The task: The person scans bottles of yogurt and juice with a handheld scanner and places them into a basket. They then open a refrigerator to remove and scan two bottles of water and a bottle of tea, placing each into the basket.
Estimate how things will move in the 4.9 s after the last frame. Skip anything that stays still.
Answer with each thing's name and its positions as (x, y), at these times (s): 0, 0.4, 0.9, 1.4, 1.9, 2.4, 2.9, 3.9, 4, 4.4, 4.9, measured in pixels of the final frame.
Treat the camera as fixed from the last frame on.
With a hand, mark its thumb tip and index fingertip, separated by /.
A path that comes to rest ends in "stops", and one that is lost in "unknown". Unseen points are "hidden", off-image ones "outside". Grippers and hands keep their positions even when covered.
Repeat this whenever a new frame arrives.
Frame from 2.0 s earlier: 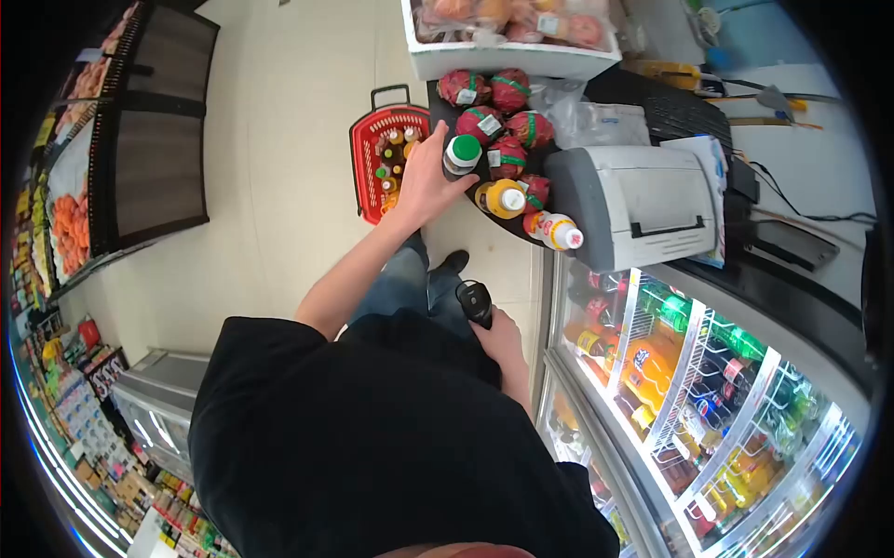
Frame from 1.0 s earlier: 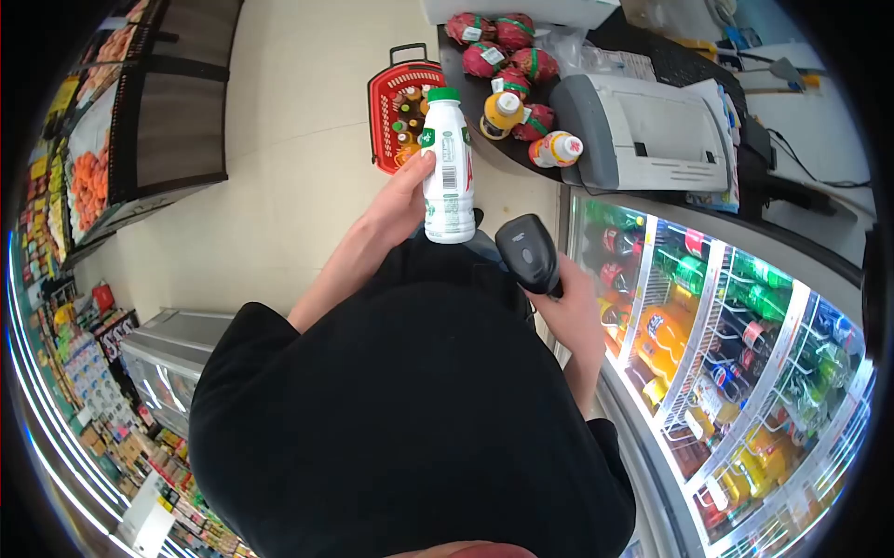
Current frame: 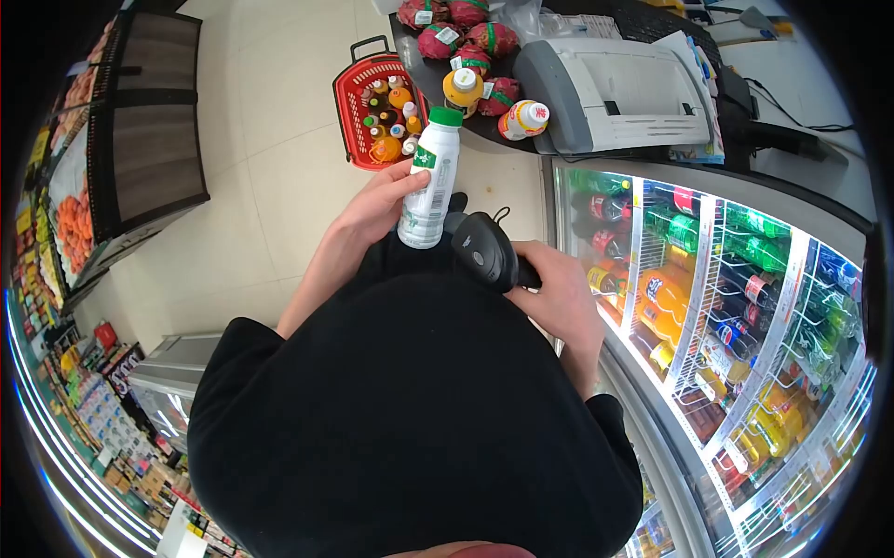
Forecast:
white yogurt bottle with green cap: (430, 179) (425, 178) (417, 183) (415, 183) (414, 182) (412, 182) (410, 182) (422, 172) (417, 171) (376, 151) (357, 108)
black handheld barcode scanner: (490, 254) (487, 258) (486, 259) (487, 257) (486, 253) (485, 252) (486, 248) (472, 161) (469, 158) (437, 145) (436, 164)
left hand: (425, 171)/(443, 171) (421, 166)/(435, 167) (414, 170)/(427, 172) (412, 171)/(425, 172) (410, 168)/(424, 170) (410, 168)/(423, 170) (408, 167)/(422, 172) (424, 192)/(412, 143) (409, 185)/(395, 135) (340, 149)/(332, 142) (356, 119)/(344, 116)
right hand: (509, 288)/(510, 252) (508, 293)/(510, 259) (506, 296)/(509, 263) (505, 293)/(508, 261) (505, 288)/(508, 257) (503, 285)/(507, 256) (502, 282)/(507, 250) (463, 161)/(452, 161) (458, 163)/(454, 162) (424, 156)/(430, 157) (433, 175)/(446, 162)

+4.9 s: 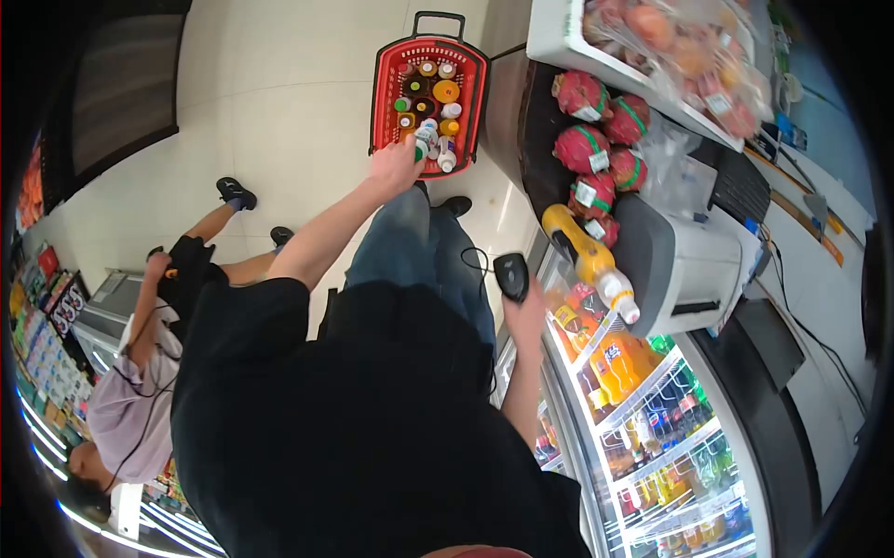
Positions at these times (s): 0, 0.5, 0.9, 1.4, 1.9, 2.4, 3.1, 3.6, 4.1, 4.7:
white yogurt bottle with green cap: (425, 138) (436, 128) (440, 136) (459, 181) stops
orange juice bottle with dark blue label: (577, 244) (577, 244) (577, 244) (577, 244) (544, 283) (521, 335) (530, 357) (526, 350) stops
black handheld barcode scanner: (511, 276) (467, 299) (476, 301) (521, 320) (544, 346) (575, 394) (577, 426) (569, 427) stops
left hand: (423, 158)/(408, 146) (438, 153)/(441, 143) (444, 165)/(442, 149) (558, 278)/(571, 239) (561, 324)/(555, 289) (526, 362)/(542, 347) (549, 378)/(548, 366) (543, 373)/(540, 359) stops
right hand: (507, 291)/(520, 276) (458, 310)/(469, 301) (472, 313)/(481, 303) (520, 337)/(529, 323) (541, 361)/(549, 349) (566, 408)/(576, 394) (571, 438)/(582, 430) stops

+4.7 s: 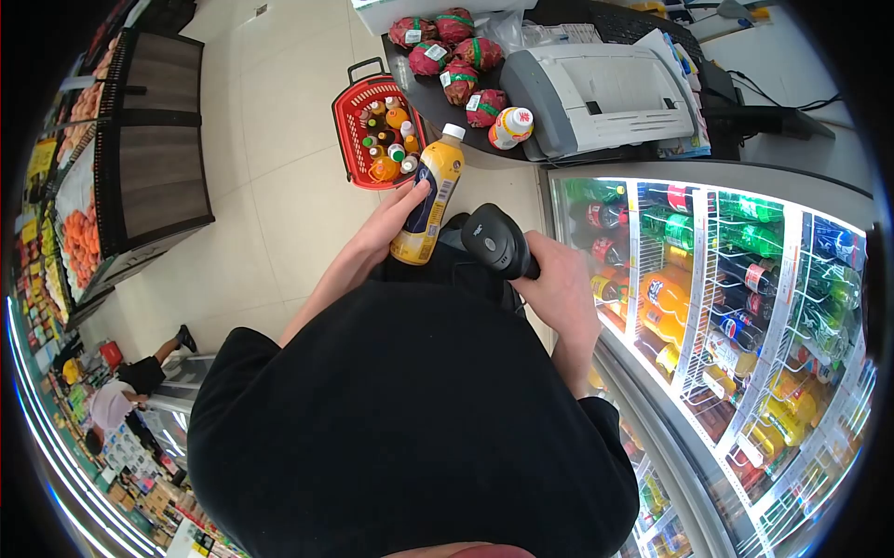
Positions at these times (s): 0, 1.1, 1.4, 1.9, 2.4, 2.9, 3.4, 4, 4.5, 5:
orange juice bottle with dark blue label: (429, 197) (426, 200) (427, 200) (426, 197) (393, 211) (333, 167) (317, 134) (304, 114) (381, 126) (378, 129)
black handheld barcode scanner: (499, 243) (493, 251) (489, 263) (515, 289) (517, 293) (436, 246) (376, 217) (411, 106) (396, 167) (424, 134)
left hand: (423, 178)/(440, 192) (419, 183)/(436, 195) (417, 182)/(436, 193) (426, 212)/(426, 182) (408, 250)/(407, 179) (321, 188)/(336, 122) (289, 146)/(310, 102) (278, 123)/(294, 54) (313, 113)/(334, 58) (278, 80)/(298, 68)
right hand: (513, 271)/(520, 250) (509, 280)/(517, 260) (503, 293)/(508, 266) (509, 321)/(495, 280) (508, 331)/(489, 292) (398, 253)/(408, 242) (348, 222)/(357, 216) (404, 129)/(385, 107) (407, 130)/(394, 123) (403, 140)/(417, 129)

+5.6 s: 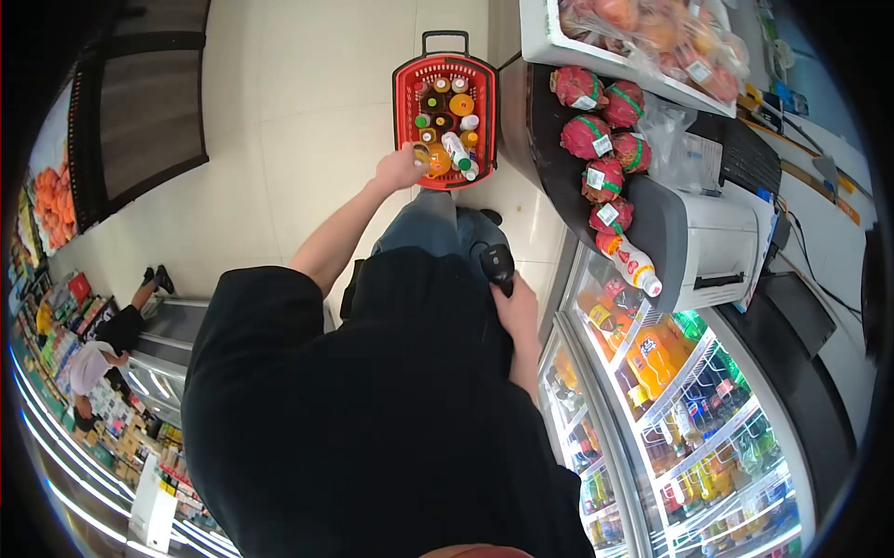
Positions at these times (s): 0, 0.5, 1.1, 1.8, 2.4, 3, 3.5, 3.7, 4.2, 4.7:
white drink bottle with red and yellow label: (629, 262) (629, 262) (629, 262) (629, 262) (598, 320) (589, 337) (593, 329) (599, 333) (601, 351) (590, 320)
black handheld barcode scanner: (497, 268) (489, 286) (496, 279) (559, 307) (583, 330) (624, 365) (626, 369) (630, 377) (630, 400) (623, 383)
left hand: (428, 165)/(409, 154) (418, 152)/(406, 148) (418, 175)/(407, 172) (612, 290)/(633, 255) (620, 349)/(622, 319) (612, 359)/(618, 343) (622, 369)/(622, 347) (625, 379)/(625, 353) (618, 416)/(630, 361) (605, 366)/(616, 334)
right hand: (495, 284)/(507, 275) (485, 298)/(494, 294) (492, 294)/(501, 288) (555, 323)/(563, 316) (576, 343)/(585, 332) (611, 384)/(616, 372) (603, 385)/(609, 367) (596, 392)/(613, 371) (605, 414)/(620, 387) (602, 394)/(599, 384)

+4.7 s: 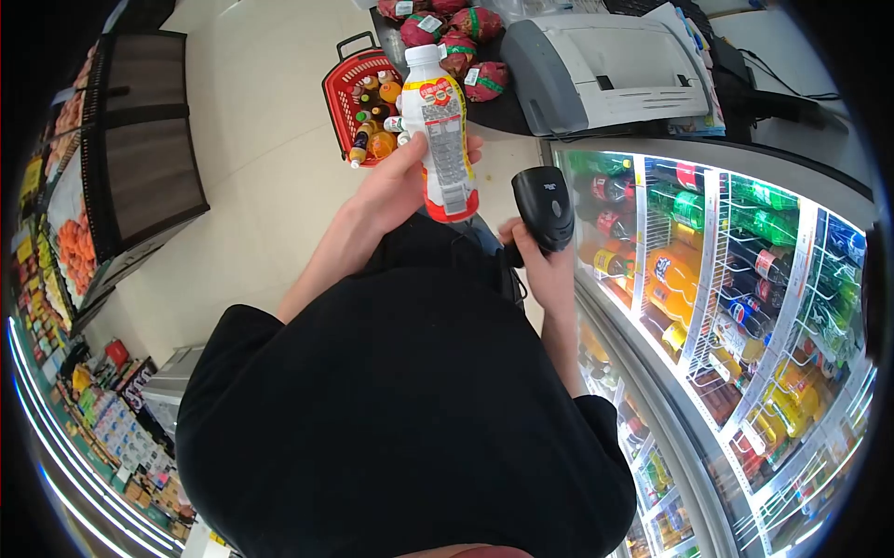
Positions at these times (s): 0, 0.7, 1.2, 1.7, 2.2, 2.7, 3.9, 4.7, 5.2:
white drink bottle with red and yellow label: (440, 137) (436, 142) (440, 145) (444, 145) (447, 147) (451, 154) (456, 161) (449, 158) (431, 143)
black handheld barcode scanner: (542, 211) (488, 245) (484, 250) (482, 253) (483, 255) (488, 272) (516, 309) (512, 305) (509, 272)
left hand: (412, 129)/(464, 127) (427, 131)/(446, 140) (435, 134)/(451, 144) (439, 136)/(455, 146) (441, 137)/(458, 145) (445, 145)/(464, 152) (443, 158)/(476, 158) (431, 150)/(465, 157) (404, 133)/(457, 146)
right hand: (511, 230)/(508, 224) (509, 278)/(513, 245) (508, 283)/(505, 248) (508, 287)/(506, 250) (510, 287)/(509, 253) (515, 305)/(511, 268) (538, 333)/(534, 297) (533, 330)/(529, 293) (527, 304)/(525, 266)

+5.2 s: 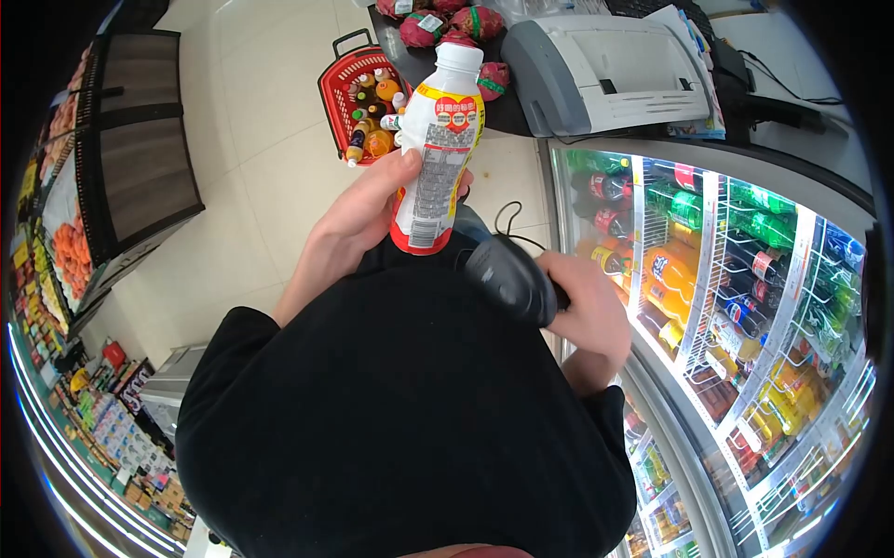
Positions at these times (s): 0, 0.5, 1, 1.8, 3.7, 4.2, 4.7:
white drink bottle with red and yellow label: (437, 153) (481, 187) (435, 133) (333, 109) (391, 113) (391, 113) hidden
black handheld barcode scanner: (513, 280) (480, 132) (467, 135) (455, 138) (444, 133) (439, 234) (430, 415)
left hand: (410, 143)/(461, 153) (465, 228)/(474, 141) (381, 156)/(378, 60) (323, 94)/(309, 99) (392, 136)/(387, 139) (347, 335)/(395, 330) outside
right hand: (530, 312)/(528, 275) (478, 176)/(475, 154) (444, 125)/(431, 119) (449, 152)/(463, 136) (463, 141)/(464, 135) (433, 250)/(444, 241) (437, 412)/(430, 407)

